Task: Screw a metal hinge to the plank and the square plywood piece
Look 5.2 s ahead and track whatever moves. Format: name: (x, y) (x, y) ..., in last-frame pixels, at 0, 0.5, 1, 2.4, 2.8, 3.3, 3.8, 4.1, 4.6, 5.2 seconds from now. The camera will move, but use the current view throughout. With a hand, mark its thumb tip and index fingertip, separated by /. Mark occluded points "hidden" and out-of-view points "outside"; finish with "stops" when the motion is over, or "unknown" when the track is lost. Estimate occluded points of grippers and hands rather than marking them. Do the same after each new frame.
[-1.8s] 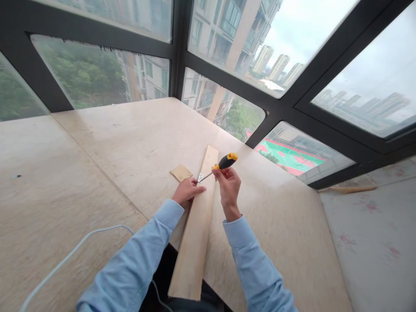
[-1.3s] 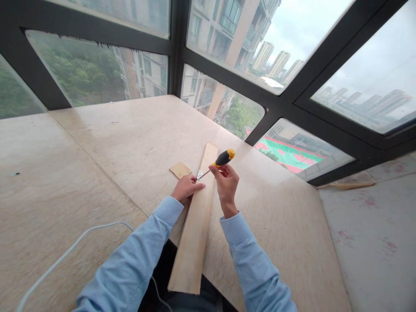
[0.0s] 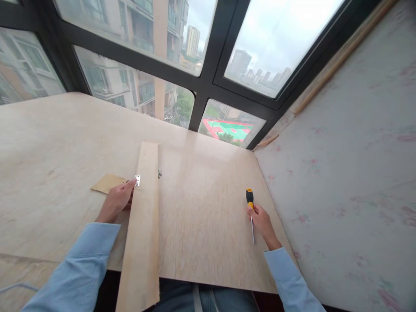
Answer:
yellow and black screwdriver: (250, 206) (268, 212) (266, 210) (260, 215) stops
long wooden plank: (144, 217) (143, 217) (144, 220) (145, 230) stops
small metal hinge: (137, 180) (138, 180) (137, 180) (132, 183) (134, 187) (135, 187) (132, 188) (134, 187) (134, 186) (137, 185)
left hand: (139, 181)/(137, 193) (138, 183)/(139, 190) (141, 182)/(140, 189) (142, 189)/(136, 197) (143, 191)/(136, 195) (143, 190)/(136, 194) (144, 188)/(137, 184) (142, 187)/(137, 179) (140, 186)/(137, 177) (141, 186)/(142, 180)
right hand: (248, 206)/(248, 211) (266, 212)/(266, 212) (263, 212)/(265, 210) (133, 185)/(139, 186) (138, 178)/(136, 182) (137, 182)/(142, 185) (130, 180)/(138, 184) (132, 181)/(141, 186) (133, 180)/(142, 186) (138, 178)/(143, 183)

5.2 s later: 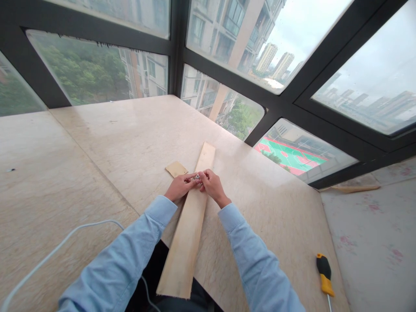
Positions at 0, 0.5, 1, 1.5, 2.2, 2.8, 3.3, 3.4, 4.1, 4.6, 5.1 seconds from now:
small metal hinge: (197, 178) (197, 178) (198, 178) (198, 176) (199, 177) (199, 176) (193, 174) (192, 174) (188, 174) (202, 180) (210, 188)
left hand: (200, 181)/(200, 174) (200, 182)/(198, 174) (200, 181)/(200, 176) (199, 180)/(202, 177) (197, 177)/(199, 177) (196, 176)/(198, 175) (191, 173)/(192, 172) (190, 173)/(191, 172) (186, 172)/(187, 177) (204, 176)/(198, 179) (212, 185)/(206, 185)
right hand: (200, 172)/(201, 178) (201, 173)/(202, 179) (201, 173)/(202, 178) (205, 169)/(206, 176) (218, 178)/(221, 177) (217, 178)/(217, 178) (214, 181)/(214, 178) (217, 180)/(216, 178) (219, 180)/(217, 180) (218, 187)/(215, 186) (208, 196)/(210, 190)

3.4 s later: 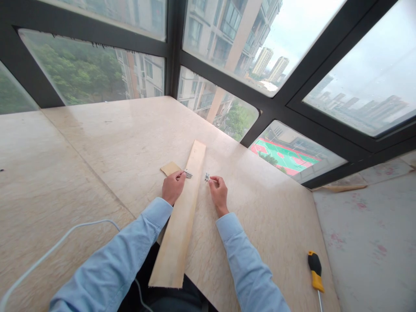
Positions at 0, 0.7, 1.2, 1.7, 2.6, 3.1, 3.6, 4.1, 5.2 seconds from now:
small metal hinge: (187, 174) (183, 174) (197, 180) (204, 188) (207, 189) (205, 188) (205, 191) (202, 193) (204, 195)
left hand: (185, 173)/(186, 173) (181, 173)/(182, 177) (198, 177)/(192, 179) (207, 185)/(200, 185) (208, 190)/(204, 183) (206, 187)/(205, 189) (208, 190)/(204, 192) (207, 189)/(206, 186) (208, 191)/(208, 188)
right hand: (212, 181)/(211, 179) (214, 181)/(212, 181) (212, 187)/(210, 186) (203, 196)/(205, 190) (207, 195)/(204, 195) (206, 194)/(207, 190) (204, 196)/(202, 190) (205, 196)/(201, 191) (205, 197)/(199, 196)

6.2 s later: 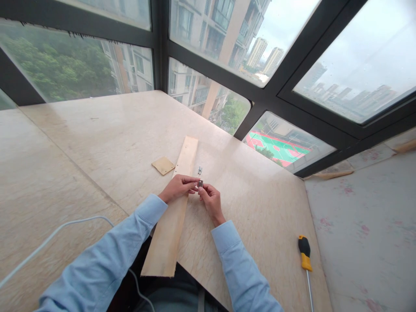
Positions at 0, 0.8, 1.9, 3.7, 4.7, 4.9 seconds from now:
yellow and black screwdriver: (306, 260) (306, 260) (306, 260) (305, 256) (205, 180) (200, 176)
long wooden plank: (173, 207) (173, 207) (173, 207) (178, 196) (166, 186) (166, 187)
small metal hinge: (200, 184) (201, 185) (199, 187) (144, 175) stops
left hand: (200, 185)/(202, 181) (199, 186)/(201, 183) (201, 187)/(200, 185) (185, 207)/(174, 185) (159, 208)/(160, 192) (159, 208)/(160, 192)
right hand: (200, 188)/(197, 187) (200, 189)/(197, 189) (197, 188)/(195, 191) (300, 249)/(304, 247) (203, 175)/(209, 170) (198, 172)/(204, 168)

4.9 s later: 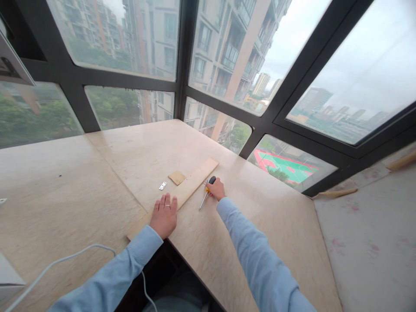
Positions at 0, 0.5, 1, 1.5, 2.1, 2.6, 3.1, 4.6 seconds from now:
long wooden plank: (179, 195) (180, 195) (178, 195) (178, 195) (178, 195) (178, 195) (178, 195) (244, 204)
left hand: (174, 212)/(175, 199) (175, 213)/(174, 198) (229, 271)/(234, 247) (276, 259)/(272, 261) (271, 245)/(256, 251) (266, 253)/(264, 245) (206, 206)/(201, 196) (244, 231)/(232, 200)
right hand: (207, 184)/(212, 181) (210, 192)/(213, 185) (261, 239)/(254, 236) (294, 257)/(289, 271) (294, 256)/(287, 268) (292, 258)/(285, 269) (286, 261)/(281, 271) (294, 259)/(285, 267)

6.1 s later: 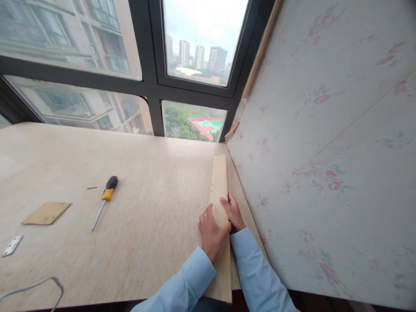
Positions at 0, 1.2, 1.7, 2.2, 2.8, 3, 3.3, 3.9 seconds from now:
long wooden plank: (220, 217) (226, 217) (219, 192) stops
small metal hinge: (12, 245) (12, 245) (12, 245) (12, 245) (7, 248) (6, 249) (4, 251) hidden
left hand: (226, 223)/(213, 204) (233, 230)/(218, 210) (202, 226)/(203, 214) (75, 220)/(82, 222) (57, 226)/(33, 214) (49, 237)/(25, 217) (14, 256)/(22, 230) (14, 267)/(32, 239)
right hand: (220, 198)/(221, 192) (223, 206)/(221, 201) (229, 212)/(231, 206) (173, 224)/(195, 229) (137, 237)/(150, 237) (139, 232)/(150, 234) (137, 230)/(149, 233) (141, 226)/(150, 228)

